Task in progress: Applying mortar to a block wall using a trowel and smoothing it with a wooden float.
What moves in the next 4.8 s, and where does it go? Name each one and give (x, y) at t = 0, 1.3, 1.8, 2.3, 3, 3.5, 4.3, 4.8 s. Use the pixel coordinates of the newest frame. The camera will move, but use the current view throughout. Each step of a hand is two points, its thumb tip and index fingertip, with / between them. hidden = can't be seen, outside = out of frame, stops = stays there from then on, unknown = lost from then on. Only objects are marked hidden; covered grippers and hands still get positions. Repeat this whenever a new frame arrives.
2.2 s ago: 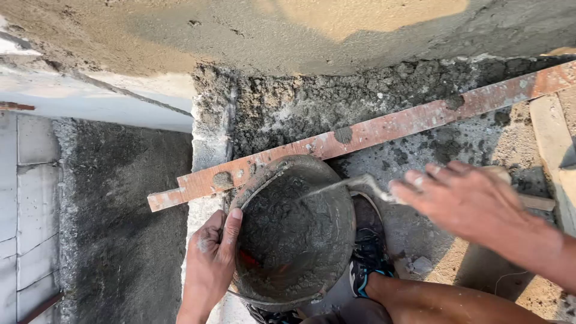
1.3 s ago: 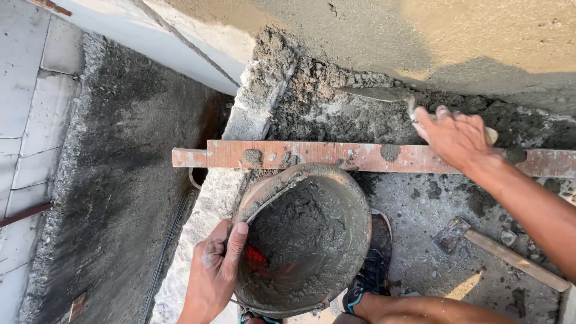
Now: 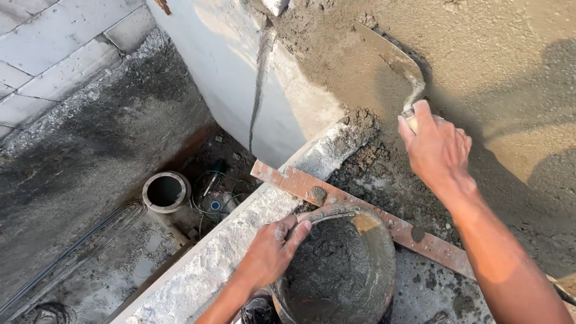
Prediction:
round mortar bucket: (332, 265) (329, 273) (329, 275) (330, 275) (352, 270) (365, 278) (306, 244) (310, 264)
metal trowel with wooden handle: (411, 76) outside (414, 83) (519, 69) (521, 249) (397, 282) (342, 279) (342, 279)
left hand: (308, 224)/(298, 234) (306, 225)/(300, 233) (311, 226)/(305, 234) (312, 227)/(309, 227) (317, 227)/(315, 231) (340, 226)/(325, 235) (275, 193)/(272, 202) (276, 211)/(263, 224)
right hand: (401, 120)/(417, 114) (559, 142)/(566, 139) (402, 115)/(422, 116) (510, 98)/(498, 122) (522, 299)/(529, 288) (427, 316)/(438, 315) outside unknown

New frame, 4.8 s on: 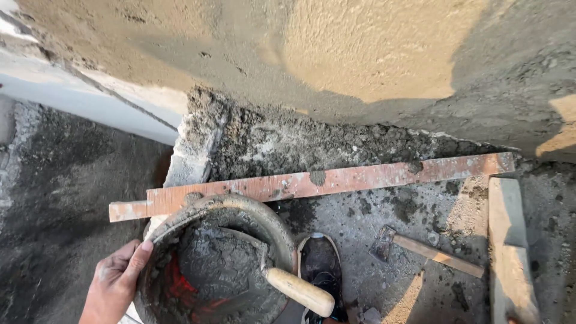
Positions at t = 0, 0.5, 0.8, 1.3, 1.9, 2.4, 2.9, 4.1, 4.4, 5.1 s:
round mortar bucket: (218, 265) (225, 256) (222, 262) (215, 262) (199, 271) (195, 279) (205, 275) (192, 280) (186, 283) (210, 262)
long pale plastering float: (542, 247) (574, 239) outside outside (186, 37) (211, 9) (250, 106) (157, 69) (147, 24) (222, 86)
left hand: (146, 246)/(147, 263) (159, 244)/(169, 247) (159, 248)/(172, 251) (151, 245)/(164, 258) (142, 246)/(137, 269) (144, 248)/(137, 274) (144, 247)/(135, 272) (137, 245)/(134, 270) (137, 246)/(142, 269) (144, 239)/(141, 262)

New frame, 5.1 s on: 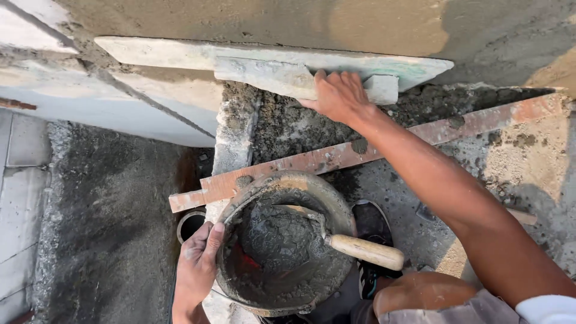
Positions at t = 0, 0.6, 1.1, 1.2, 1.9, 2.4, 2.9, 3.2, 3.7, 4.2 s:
round mortar bucket: (284, 242) (282, 247) (277, 253) (278, 255) (286, 252) (283, 255) (275, 252) (274, 259) (268, 253) (280, 259)
long pale plastering float: (279, 67) (394, 52) (195, 45) (187, 46) (360, 75) (227, 64) (376, 67) (327, 48) (384, 95) (426, 106)
left hand: (222, 226)/(221, 248) (217, 228)/(212, 253) (210, 238)/(205, 261) (209, 238)/(206, 260) (215, 239)/(212, 263) (212, 239)/(216, 258) (200, 239)/(205, 259) (211, 231)/(216, 249) (197, 232)/(207, 233) (212, 239)/(210, 259)
right hand: (303, 102)/(327, 84) (410, 89)/(434, 70) (165, 66)/(188, 22) (175, 75)/(199, 44) (315, 89)/(335, 72) (236, 104)/(253, 83) (356, 117)/(378, 101) (316, 94)/(353, 73) (349, 124)/(365, 102) (465, 124)/(485, 98)

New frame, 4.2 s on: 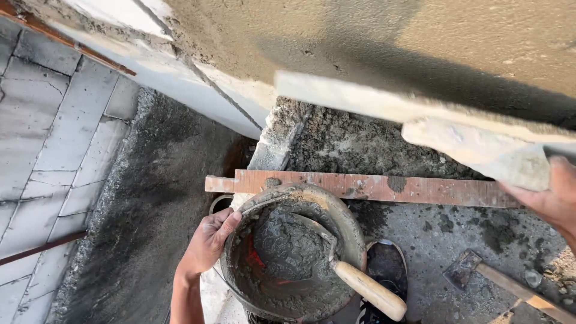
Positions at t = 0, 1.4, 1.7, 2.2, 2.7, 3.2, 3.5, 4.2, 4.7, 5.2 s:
round mortar bucket: (293, 253) (275, 248) (269, 257) (273, 268) (269, 258) (253, 251) (263, 264) (252, 262) (253, 263) (264, 261)
metal trowel with wooden handle: (331, 248) (331, 248) (331, 248) (342, 240) (377, 212) (350, 250) (371, 243) outside (190, 40) (192, 104)
long pale plastering float: (477, 135) (519, 243) (411, 249) stops
left hand: (238, 215)/(232, 234) (227, 212)/(218, 233) (233, 217)/(235, 239) (235, 222)/(235, 245) (239, 224)/(236, 248) (220, 219)/(231, 219) (224, 220)/(224, 242) (222, 222)/(232, 237) (222, 221)/(232, 233) (231, 220)/(246, 227)
right hand: (523, 172)/(554, 150) outside (406, 240)/(411, 239) (386, 272)/(377, 233) (452, 244)/(428, 211) (396, 263)/(396, 250) (417, 253)/(423, 237) (296, 68)/(312, 70) (243, 36)/(271, 38) (277, 112)/(293, 79)

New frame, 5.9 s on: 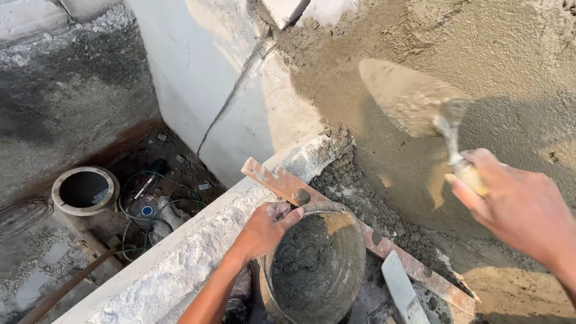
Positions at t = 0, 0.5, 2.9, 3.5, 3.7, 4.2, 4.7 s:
round mortar bucket: (312, 265) (317, 257) (323, 265) (328, 264) (327, 262) stops
metal trowel with wooden handle: (443, 124) (540, 24) (536, 37) (394, 97) (501, 48) (443, 81) (445, 228)
right hand: (454, 186)/(473, 174) (531, 73)/(552, 68) (505, 80)/(520, 90) (398, 120)/(416, 125) (482, 90)/(512, 100) (435, 114)/(457, 120) (465, 263)/(470, 258)

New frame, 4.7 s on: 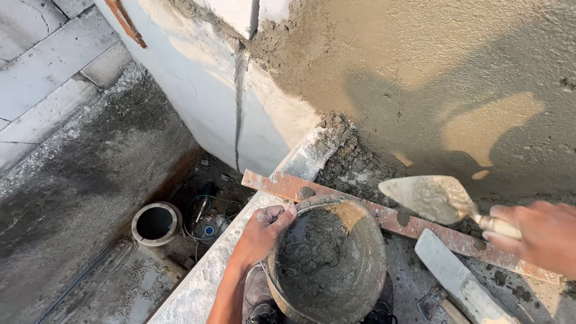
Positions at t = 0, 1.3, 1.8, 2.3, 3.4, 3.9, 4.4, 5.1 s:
round mortar bucket: (327, 259) (324, 260) (323, 261) (322, 251) (327, 250) (308, 259) (313, 250) (315, 254)
metal trowel with wooden handle: (461, 207) (490, 29) (474, 26) (441, 180) (387, 260) (407, 209) (392, 142) (374, 61)
left hand: (293, 211)/(283, 233) (293, 211)/(283, 234) (295, 213)/(287, 234) (294, 209)/(286, 230) (295, 208)/(281, 228) (288, 213)/(283, 228) (291, 210)/(290, 220) (289, 204)/(286, 219)
right hand: (489, 243)/(497, 235) (506, 92)/(535, 86) (480, 87)/(518, 81) (493, 219)/(496, 200) (415, 282)/(421, 264) (433, 209)/(442, 215) unknown

